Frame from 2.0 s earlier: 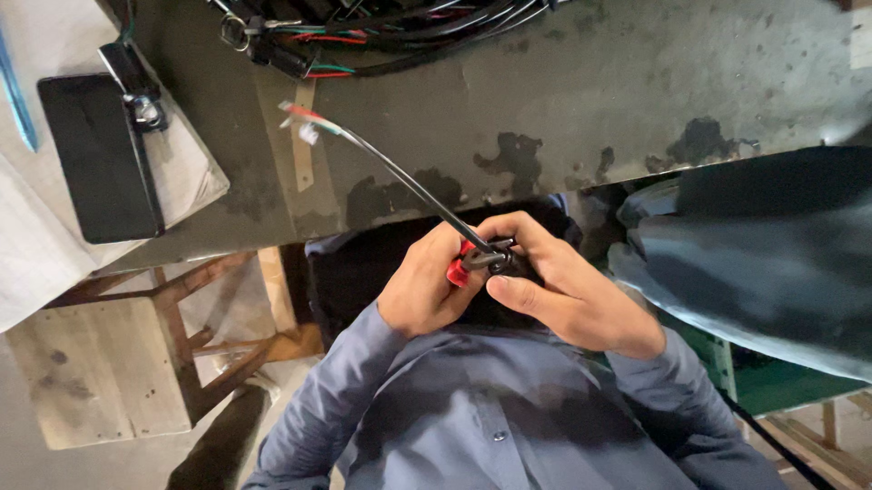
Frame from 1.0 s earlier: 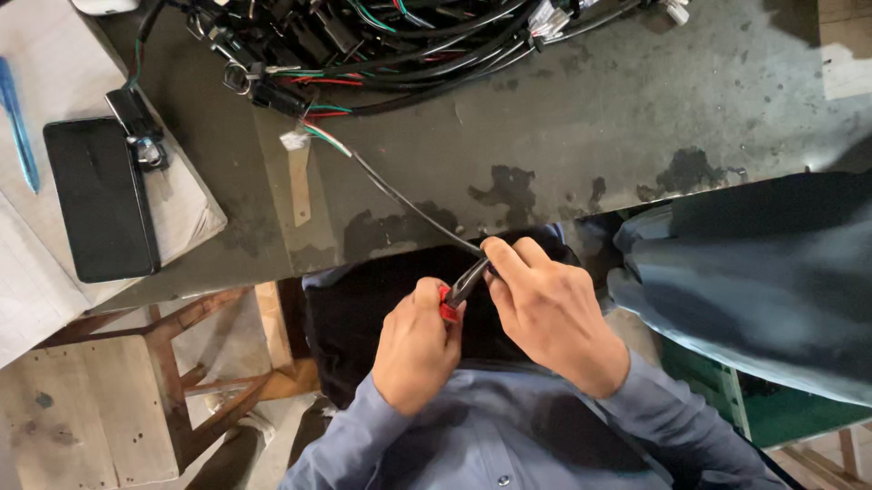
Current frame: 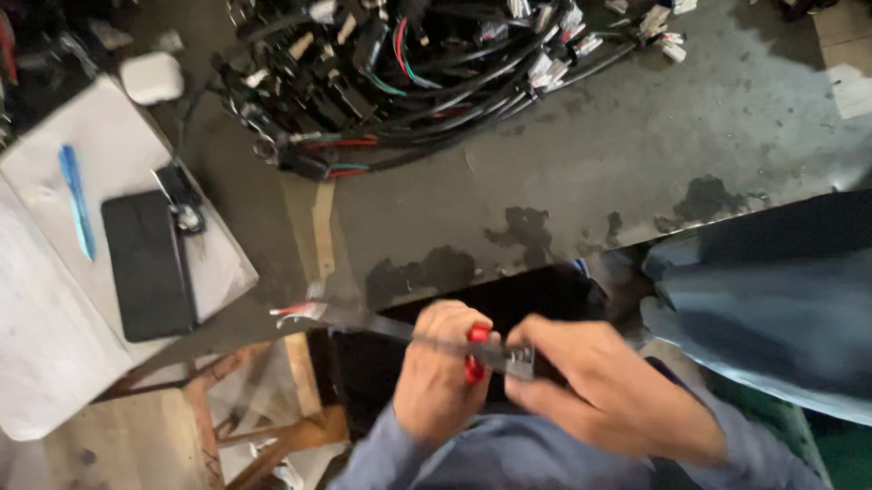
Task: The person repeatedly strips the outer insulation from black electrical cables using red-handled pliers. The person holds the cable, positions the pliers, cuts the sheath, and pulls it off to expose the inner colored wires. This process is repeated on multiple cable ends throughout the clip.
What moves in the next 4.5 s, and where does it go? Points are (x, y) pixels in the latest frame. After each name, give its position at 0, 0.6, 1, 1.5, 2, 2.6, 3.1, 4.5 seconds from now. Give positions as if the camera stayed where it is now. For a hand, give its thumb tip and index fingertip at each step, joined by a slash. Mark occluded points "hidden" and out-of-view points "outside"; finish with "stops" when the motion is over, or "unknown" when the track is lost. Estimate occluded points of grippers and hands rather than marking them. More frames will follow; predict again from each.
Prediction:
red-handled needle-nose pliers: (478, 353) (446, 227) (442, 155) (442, 155) (442, 155) (442, 155) (442, 155) (483, 303)
black cable with key switch: hidden hidden (420, 253) (504, 275) (393, 286) (389, 281) (454, 351) (451, 216)
left hand: (490, 349)/(477, 332) (422, 232)/(405, 186) (376, 242)/(380, 233) (482, 308)/(481, 311) (400, 286)/(415, 291) (447, 305)/(436, 286) (476, 320)/(482, 294) (492, 325)/(487, 295)
right hand: (517, 388)/(521, 358) (714, 196)/(750, 181) (509, 291)/(511, 248) (573, 197)/(547, 215) (458, 338)/(457, 309) (468, 323)/(464, 293) (466, 327)/(474, 305) (515, 314)/(502, 267)

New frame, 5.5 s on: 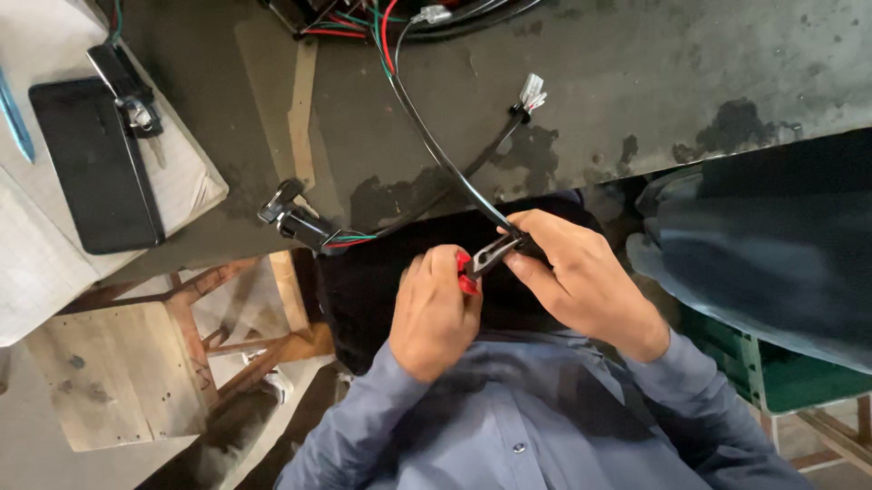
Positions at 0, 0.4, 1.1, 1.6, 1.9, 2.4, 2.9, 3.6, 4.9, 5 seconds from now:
red-handled needle-nose pliers: (470, 269) (479, 267) (479, 290) (360, 95) stops
black cable with key switch: (433, 147) (429, 156) (438, 186) hidden hidden hidden hidden hidden hidden hidden
black cable with key switch: (433, 201) (433, 201) (433, 201) (439, 202) (515, 269) (482, 238) (378, 230) (374, 245) (343, 249) (347, 240)
left hand: (474, 281)/(463, 261) (486, 280)/(472, 259) (490, 301)/(473, 287) (433, 231)/(409, 183) (482, 293)/(486, 279) (474, 258)/(489, 279) (375, 261)/(423, 282) (483, 312)/(440, 250) (481, 329)/(499, 298) (485, 325)/(495, 304)
right hand: (509, 257)/(507, 223) (516, 249)/(519, 217) (505, 278)/(513, 252) (552, 203)/(585, 169) (622, 181)/(581, 195) (553, 282)/(535, 245) (462, 311)/(476, 284) (477, 291)/(473, 250) (496, 323)/(494, 299) (496, 323)/(497, 308)

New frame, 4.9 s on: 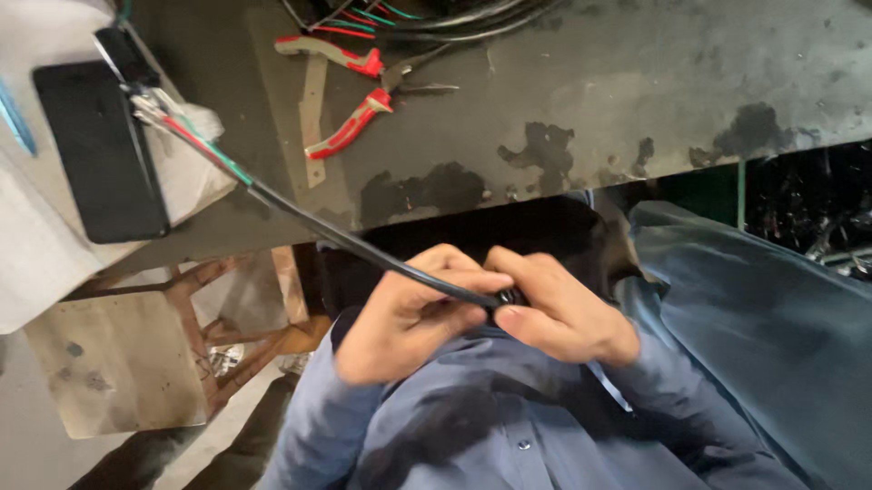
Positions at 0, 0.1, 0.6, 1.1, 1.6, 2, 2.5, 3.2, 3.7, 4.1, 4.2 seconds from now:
red-handled needle-nose pliers: (372, 84) (372, 84) (386, 139) (499, 267) (466, 272) (477, 272) (472, 91) stops
black cable with key switch: (347, 242) (352, 233) (468, 117) (425, 183) (436, 163) (435, 159) hidden hidden hidden hidden hidden
black cable with key switch: hidden hidden hidden hidden hidden hidden hidden (530, 257) (363, 275) (377, 197) (376, 200)
left hand: (487, 326)/(507, 295) (492, 323)/(502, 301) (389, 174)/(361, 142) (509, 276)/(505, 249) (475, 283)/(460, 268) (489, 279)/(473, 262) (425, 93)/(425, 51) (507, 289)/(507, 261) (366, 302)/(409, 305) (455, 251)/(426, 206) (467, 260)/(437, 214)
right hand: (502, 321)/(500, 296) (502, 320)/(502, 305) (520, 231)/(528, 195) (530, 297)/(514, 243) (503, 263)/(500, 231) (507, 251)/(518, 217) (686, 143)/(762, 96) (571, 181)/(528, 202) (463, 283)/(466, 258) (470, 263)/(465, 228) (469, 266)/(465, 228)

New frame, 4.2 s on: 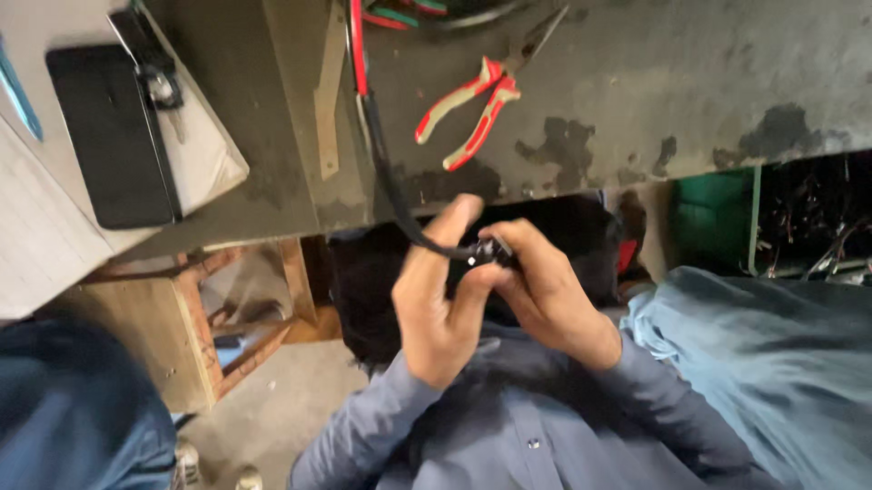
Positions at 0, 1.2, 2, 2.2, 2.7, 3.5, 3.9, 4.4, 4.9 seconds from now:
red-handled needle-nose pliers: (495, 84) (495, 84) (495, 84) (495, 84) (522, 271) (490, 264) (506, 283) (475, 271) (536, 52)
black cable with key switch: (390, 193) (413, 181) (414, 209) (534, 125) (507, 135) (463, 139) (440, 194) (528, 117) hidden
left hand: (482, 257)/(452, 209) (505, 275)/(514, 230) (515, 288)/(519, 275) (514, 200)/(470, 123) (520, 300)/(516, 270) (497, 276)/(479, 267) (505, 282)/(509, 252) (488, 276)/(477, 255) outside
right hand: (482, 263)/(479, 225) (501, 280)/(505, 248) (522, 292)/(520, 283) (554, 259)/(552, 232) (570, 299)/(555, 235) (537, 250)/(536, 213) (550, 331)/(553, 299) (551, 235)/(566, 213) (565, 223)/(611, 171)

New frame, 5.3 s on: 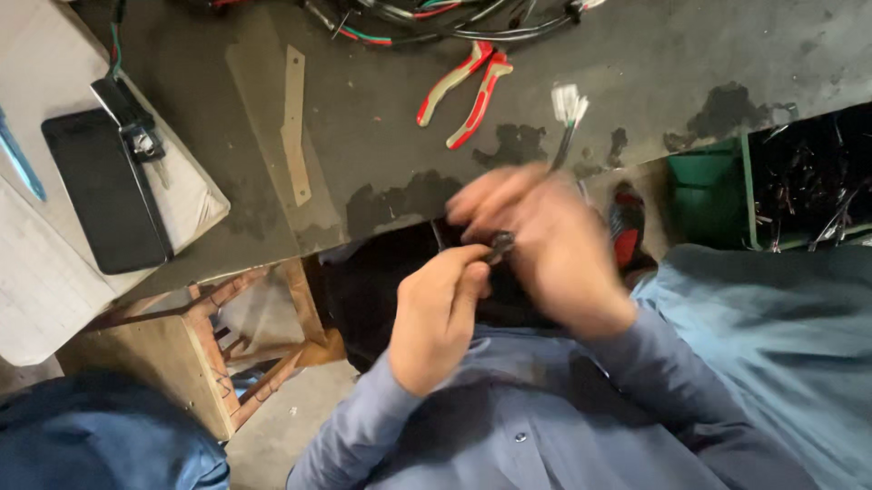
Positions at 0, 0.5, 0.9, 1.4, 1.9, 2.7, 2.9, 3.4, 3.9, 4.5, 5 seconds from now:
red-handled needle-nose pliers: (484, 68) (484, 68) (484, 68) (484, 68) (484, 68) (484, 68) (465, 170) (473, 262) (447, 277) stops
black cable with key switch: (504, 242) (358, 234) (343, 204) (393, 230) (457, 184) (541, 87) (542, 102) (407, 192) (405, 168) (400, 159) (395, 167)
left hand: (479, 268)/(486, 257) (359, 283)/(396, 289) (410, 220)/(413, 192) (437, 258)/(425, 229) (465, 275)/(448, 235) (511, 134)/(440, 59) (478, 199)/(461, 170) (492, 267)/(480, 243) (459, 285)/(444, 274) (460, 292)/(448, 267) (463, 282)/(445, 273)
right hand: (548, 176)/(507, 208) (446, 303)/(445, 273) (465, 256)/(459, 229) (456, 275)/(455, 238) (467, 277)/(463, 243) (535, 216)/(541, 184) (538, 223)/(539, 188) (505, 282)/(479, 225) (482, 254)/(476, 225) (484, 259)/(472, 223) (483, 248)/(476, 221)

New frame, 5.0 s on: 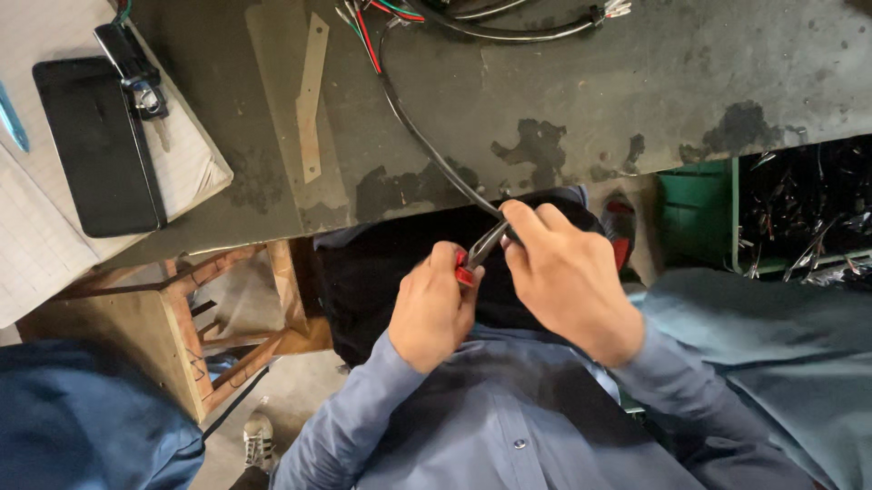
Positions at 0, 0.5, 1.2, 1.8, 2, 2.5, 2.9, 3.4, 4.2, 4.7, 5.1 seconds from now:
red-handled needle-nose pliers: (469, 264) (480, 266) (464, 275) (533, 65) stops
black cable with key switch: (425, 147) (436, 149) (509, 111) hidden hidden hidden hidden hidden hidden hidden hidden
black cable with key switch: hidden hidden hidden hidden (547, 210) (495, 213) (370, 203) (503, 250) (428, 205) (498, 225) (496, 210)
left hand: (479, 272)/(461, 261) (500, 274)/(482, 258) (466, 280)/(461, 256) outside (499, 243)/(504, 235) (474, 243)/(487, 267) (423, 249)/(454, 262) (464, 281)/(499, 257) (438, 240)/(465, 245) (482, 251)/(482, 264) (472, 240)/(478, 259)
right hand: (507, 239)/(503, 211) (500, 252)/(514, 225) (540, 247)/(551, 219) (543, 231)/(577, 188) (596, 165)/(577, 154) (563, 238)/(538, 202) (473, 289)/(484, 257) (551, 300)/(525, 193) (475, 294)/(475, 264) (621, 166)/(631, 173) (602, 177)/(585, 144)

